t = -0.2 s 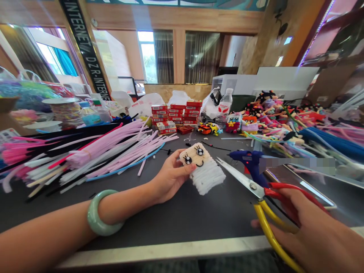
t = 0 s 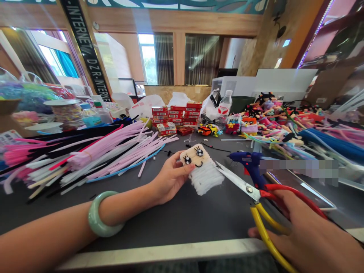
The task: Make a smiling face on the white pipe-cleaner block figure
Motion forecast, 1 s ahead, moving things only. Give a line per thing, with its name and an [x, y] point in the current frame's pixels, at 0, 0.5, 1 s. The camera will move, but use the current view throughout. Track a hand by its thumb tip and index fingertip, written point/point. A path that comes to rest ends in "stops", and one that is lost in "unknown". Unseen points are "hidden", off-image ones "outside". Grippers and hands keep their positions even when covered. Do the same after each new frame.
left hand: [200, 166]/[193, 156] [199, 164]/[195, 155] [195, 161]/[189, 149]
right hand: [251, 222]/[266, 200] [255, 216]/[259, 209] [254, 219]/[259, 205]

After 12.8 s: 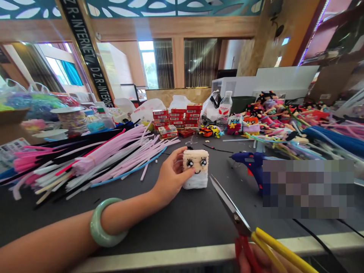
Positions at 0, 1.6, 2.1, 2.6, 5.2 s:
white pipe-cleaner block figure with smiling face: [196, 169] [194, 169] [191, 153] [161, 133] hidden
scissors with red and yellow handles: hidden hidden hidden [214, 217] [210, 199]
left hand: [198, 170]/[189, 149] [197, 166]/[187, 148] [191, 162]/[181, 135] [161, 131]/[149, 117] [168, 176]/[170, 173]

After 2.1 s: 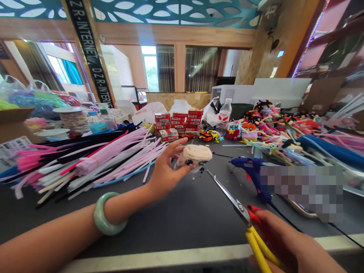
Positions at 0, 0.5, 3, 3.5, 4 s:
white pipe-cleaner block figure with smiling face: [195, 157] [166, 137] hidden hidden [191, 208]
scissors with red and yellow handles: hidden [215, 220] [212, 202] stops
left hand: [194, 166]/[186, 140] [168, 135]/[156, 121] [172, 179]/[173, 175] [143, 152]/[143, 156] [125, 149]/[126, 151]

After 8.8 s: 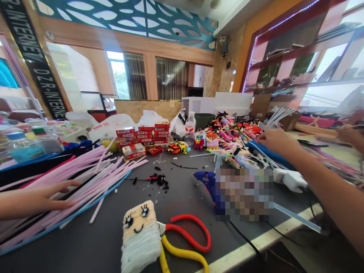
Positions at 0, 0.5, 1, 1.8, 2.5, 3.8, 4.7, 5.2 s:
tangle of yellow and pastel pipe cleaners: [250, 148] [250, 148] [250, 148] [252, 149] [257, 153] [249, 153] [259, 152] [262, 149]

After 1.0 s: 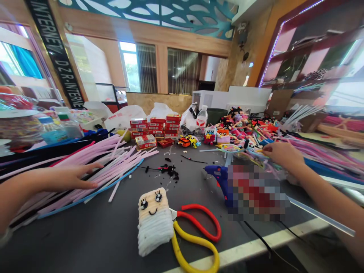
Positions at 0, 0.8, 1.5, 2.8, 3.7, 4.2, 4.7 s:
tangle of yellow and pastel pipe cleaners: [259, 152] [269, 147] [273, 152] [265, 151] [276, 151] [280, 148] [282, 151]
left hand: [98, 182]/[102, 167] [98, 184]/[103, 167] [96, 185]/[102, 168] [98, 183]/[103, 172] [100, 186]/[104, 171] [105, 178]/[108, 164] [157, 147]/[159, 139]
right hand: [260, 152]/[261, 148] [269, 145]/[274, 142] [275, 147]/[281, 143] [241, 161]/[239, 155] [279, 142]/[282, 140] [282, 135]/[280, 135] [294, 133]/[289, 133]

